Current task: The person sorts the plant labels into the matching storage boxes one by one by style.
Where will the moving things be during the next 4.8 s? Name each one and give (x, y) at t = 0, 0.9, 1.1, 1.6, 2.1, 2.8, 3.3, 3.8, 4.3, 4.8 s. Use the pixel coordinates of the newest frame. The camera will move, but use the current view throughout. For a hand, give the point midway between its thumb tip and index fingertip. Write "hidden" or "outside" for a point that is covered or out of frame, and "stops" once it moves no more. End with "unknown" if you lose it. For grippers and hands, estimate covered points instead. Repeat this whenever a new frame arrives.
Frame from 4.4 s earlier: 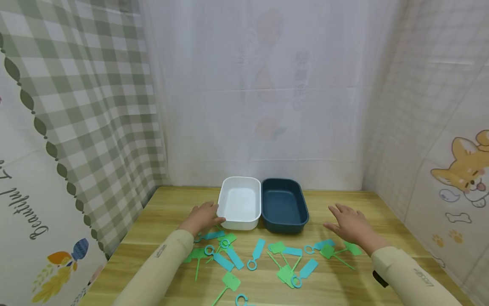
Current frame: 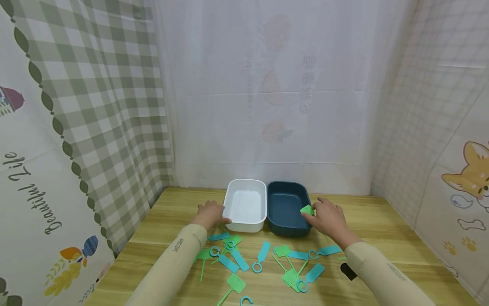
green T-shaped plant label: (308, 211) (298, 202) (297, 206) (287, 218) stops
right hand: (313, 214) (304, 204) (303, 208) (306, 209) (316, 210) (333, 219) (337, 232) (340, 247) (340, 251) (340, 252)

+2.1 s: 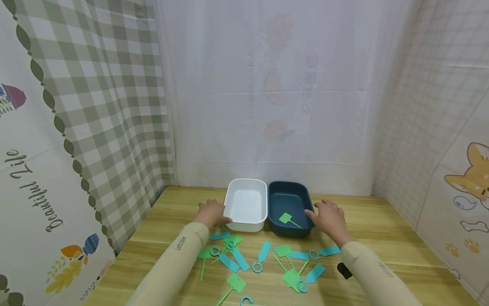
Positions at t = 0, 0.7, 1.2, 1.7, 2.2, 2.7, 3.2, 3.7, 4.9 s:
blue ring-hook plant label: (326, 252) (326, 252) (326, 252) (326, 252) (327, 251) (327, 251) (326, 250) (325, 249) (316, 241)
right hand: (317, 211) (335, 220) (338, 233) (341, 248) (341, 251) (341, 252) (340, 253) (341, 254) (333, 247)

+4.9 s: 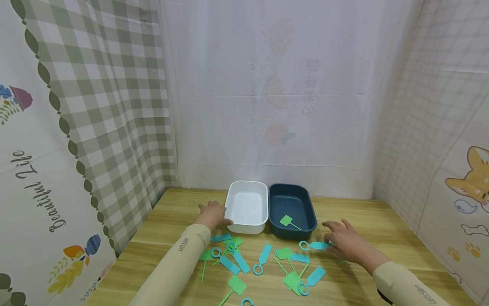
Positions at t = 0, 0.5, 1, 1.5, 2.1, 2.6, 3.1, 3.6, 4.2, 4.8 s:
blue ring-hook plant label: (316, 246) (307, 233) (297, 223) (285, 216) (270, 208) (259, 203) (249, 204) (246, 220) stops
right hand: (333, 251) (324, 241) (312, 231) (299, 224) (284, 218) (271, 214) (259, 216) (259, 218) (275, 209) (314, 212)

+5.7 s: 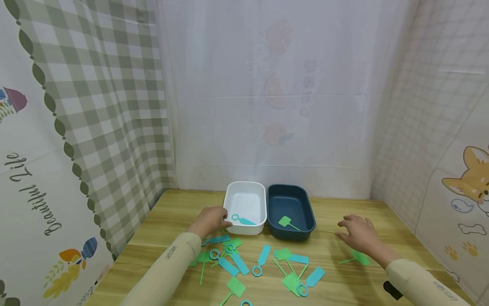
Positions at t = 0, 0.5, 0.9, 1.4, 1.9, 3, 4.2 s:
right hand: (344, 234) (359, 250) (366, 260) (366, 262) (366, 261) (369, 262) (371, 263)

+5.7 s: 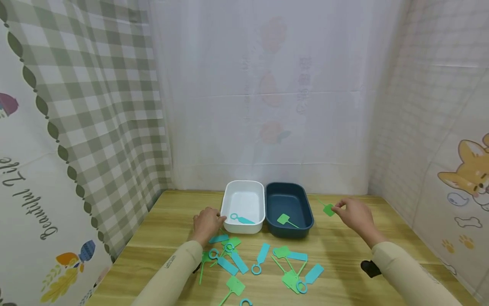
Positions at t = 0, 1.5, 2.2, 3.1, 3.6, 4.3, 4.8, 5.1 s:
green T-shaped plant label: (329, 210) (298, 226) stops
right hand: (341, 212) (310, 218) (311, 217) (321, 261) (323, 273) stops

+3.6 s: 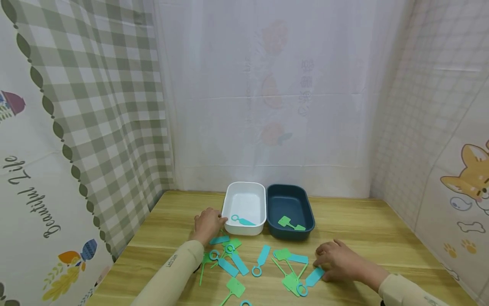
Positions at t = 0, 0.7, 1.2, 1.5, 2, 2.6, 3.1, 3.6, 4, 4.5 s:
blue ring-hook plant label: (312, 280) (311, 281) (312, 281) (311, 281) (311, 279) (305, 268) (294, 249) (284, 235) (281, 230) (277, 222)
right hand: (324, 276) (325, 279) (325, 280) (325, 279) (326, 279) (324, 270) (313, 255) (304, 242) (301, 240) (295, 232)

